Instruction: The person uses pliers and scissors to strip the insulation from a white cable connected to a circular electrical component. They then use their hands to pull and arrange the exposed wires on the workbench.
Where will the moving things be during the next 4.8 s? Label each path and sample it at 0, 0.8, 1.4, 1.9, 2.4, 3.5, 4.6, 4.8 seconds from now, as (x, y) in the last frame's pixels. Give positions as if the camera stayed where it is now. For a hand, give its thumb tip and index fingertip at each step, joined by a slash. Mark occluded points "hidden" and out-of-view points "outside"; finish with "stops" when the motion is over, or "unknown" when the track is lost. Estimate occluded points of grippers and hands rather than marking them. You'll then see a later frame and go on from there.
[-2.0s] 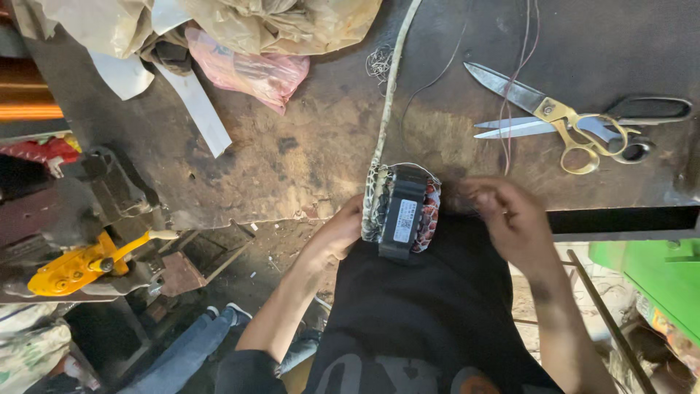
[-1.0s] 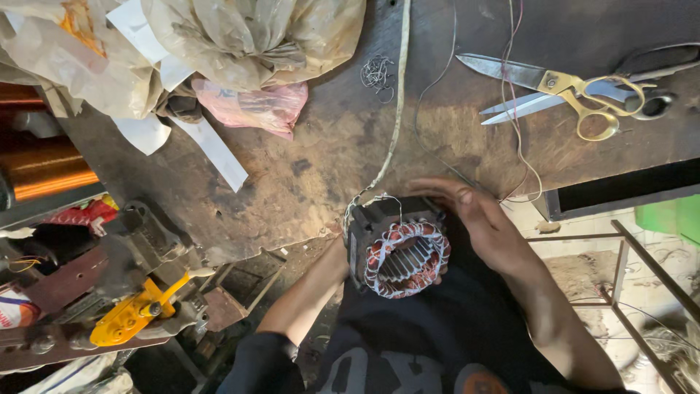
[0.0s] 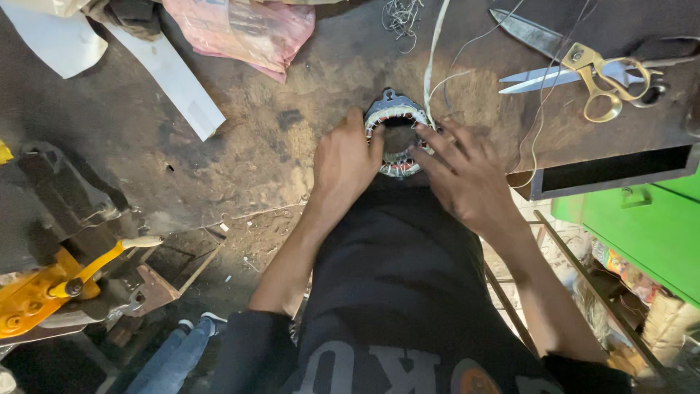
motor stator with white lead cable: (396, 134) (417, 138) (433, 138) (433, 135) (432, 128) (420, 148) (422, 146) (416, 142)
left hand: (381, 127)/(361, 118) (429, 184)/(422, 165) (453, 161)/(445, 157) (433, 152)/(434, 153) (399, 166)/(415, 146) (430, 189)/(432, 168) (428, 172)/(446, 154) (446, 177)/(444, 155)
right hand: (431, 178)/(415, 150) (469, 179)/(451, 157) (475, 172)/(469, 154) (464, 178)/(460, 165) (428, 182)/(437, 157) (438, 192)/(445, 185) (430, 188)/(447, 171) (430, 189)/(444, 169)

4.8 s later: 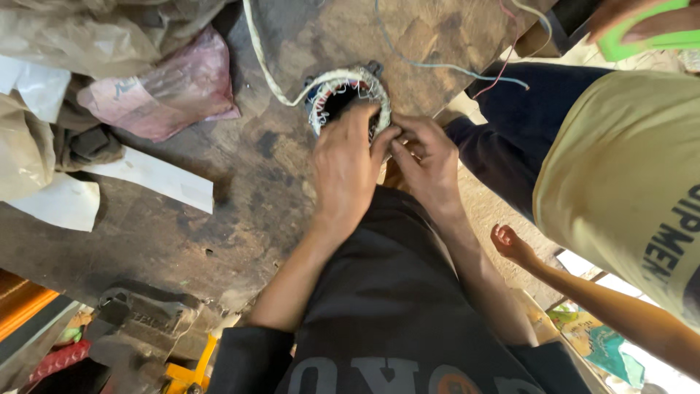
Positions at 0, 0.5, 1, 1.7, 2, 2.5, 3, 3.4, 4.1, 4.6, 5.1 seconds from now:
motor stator with white lead cable: (348, 106) (339, 119) (347, 101) (349, 92) (353, 111) (344, 119) (351, 121) (350, 120) (357, 127) (350, 122) (364, 119)
left hand: (392, 127)/(377, 106) (356, 140)/(357, 123) (364, 155)/(354, 121) (361, 152)/(351, 114) (371, 127)/(375, 102) (409, 112)/(408, 93) (406, 117)/(402, 94) (410, 124)/(402, 103) (404, 102)/(403, 99) (400, 97)/(396, 99) (412, 106)/(393, 77)
right hand: (393, 144)/(396, 116) (380, 141)/(386, 120) (379, 92)/(360, 81) (323, 158)/(319, 137) (407, 122)/(403, 115) (409, 133)/(405, 127) (418, 138)/(415, 134) (411, 139)/(413, 126) (416, 144)/(418, 142) (413, 193)/(415, 189) (391, 150)/(405, 120)

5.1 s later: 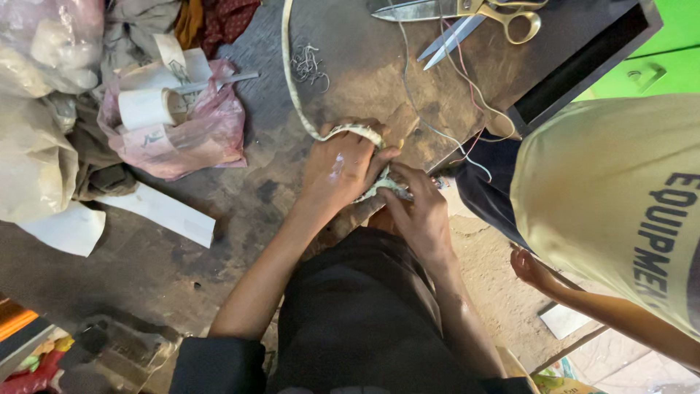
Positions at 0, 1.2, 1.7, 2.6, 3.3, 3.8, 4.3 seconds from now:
motor stator with white lead cable: (355, 164) (351, 165) (369, 157) (377, 160) (376, 148) (363, 143) (355, 135)
left hand: (397, 153)/(380, 129) (372, 176)/(366, 145) (379, 153)/(383, 135) (413, 153)/(411, 146) (407, 182)/(398, 166) (399, 179)/(388, 172) (378, 180)/(369, 173)
right hand: (380, 190)/(392, 163) (446, 216)/(439, 207) (426, 181)/(426, 171) (415, 184)/(415, 163) (430, 165)/(422, 159) (418, 148)/(408, 145) (406, 133)/(397, 136)

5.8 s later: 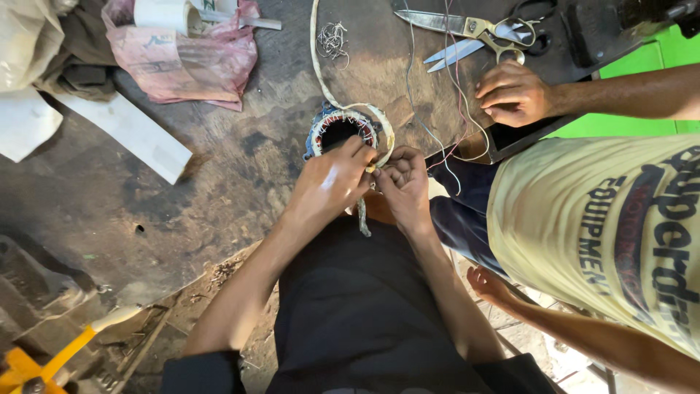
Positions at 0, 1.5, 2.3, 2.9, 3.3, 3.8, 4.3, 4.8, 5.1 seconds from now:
motor stator with white lead cable: (343, 136) (326, 166) (311, 169) (319, 156) (315, 157) (314, 145) (305, 142) (294, 136) (306, 133)
gold-handled scissors: (476, 28) (476, 28) (476, 28) (476, 28) (476, 28) (476, 28) (476, 28) (441, 18) (479, 57)
left hand: (367, 177)/(368, 156) (348, 193)/(346, 179) (330, 197)/(327, 186) (350, 185)/(347, 173) (309, 178)/(319, 145) (343, 142)/(348, 146) (335, 154)/(330, 154) (319, 147)/(319, 151) (324, 144)/(337, 138)
right hand: (379, 170)/(392, 152) (354, 193)/(361, 187) (345, 197)/(347, 182) (356, 175)/(362, 170) (356, 183)/(358, 167) (349, 163)/(356, 155) (424, 66)/(424, 33) (432, 7)/outside (459, 47)/(489, 12)

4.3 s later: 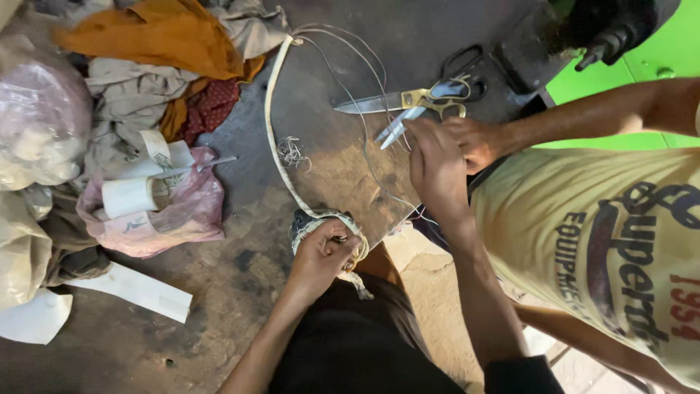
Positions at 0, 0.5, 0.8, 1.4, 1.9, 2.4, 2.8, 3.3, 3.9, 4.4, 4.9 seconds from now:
motor stator with white lead cable: (326, 239) (314, 236) (324, 231) (331, 228) (332, 231) (332, 233) (334, 230) (334, 227) stops
gold-handled scissors: (413, 100) (407, 74) (451, 99) (391, 266) (398, 268) (394, 265) (386, 256) (389, 253) (388, 245) (402, 258) (404, 253)
left hand: (356, 241)/(352, 242) (340, 240)/(340, 242) (345, 237)/(353, 225) (358, 224)/(363, 223) (367, 230)/(369, 224) (367, 232)/(370, 227) (368, 231)/(369, 224) (369, 235)/(367, 223) (368, 233)/(368, 219) (369, 228)/(364, 206) (364, 238)/(368, 209)
right hand: (414, 145)/(408, 121) (402, 86)/(392, 41) (439, 118)/(457, 84) (387, 264)/(378, 262) (390, 259)/(383, 257) (385, 252)/(385, 253) (381, 248)/(385, 249) (379, 246)/(386, 252) (378, 236)/(382, 241) (387, 250)/(386, 237) (387, 250)/(384, 233)

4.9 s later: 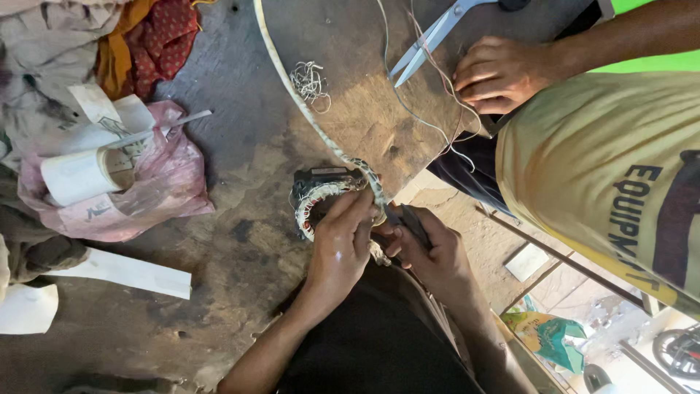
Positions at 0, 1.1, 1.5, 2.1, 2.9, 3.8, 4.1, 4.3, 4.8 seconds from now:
motor stator with white lead cable: (331, 202) (320, 199) (317, 203) (325, 206) (328, 211) (376, 208) (377, 204) (374, 201) (380, 218)
gold-handled scissors: (413, 224) (405, 228) (402, 233) (400, 220) (389, 206) (444, 103) stops
left hand: (370, 222)/(375, 186) (372, 210)/(369, 195) (367, 212)/(364, 199) (372, 218)/(372, 203) (374, 218)/(373, 205) (412, 210)/(411, 189) (412, 211)/(412, 197) (398, 222)/(411, 201) (396, 214)/(408, 189)
right hand: (398, 234)/(393, 211) (387, 227)/(386, 205) (388, 231)/(385, 208) (390, 226)/(395, 215) (386, 213)/(393, 213) (436, 139)/(426, 120) (417, 214)/(414, 191) (412, 214)/(411, 195) (412, 222)/(416, 201)

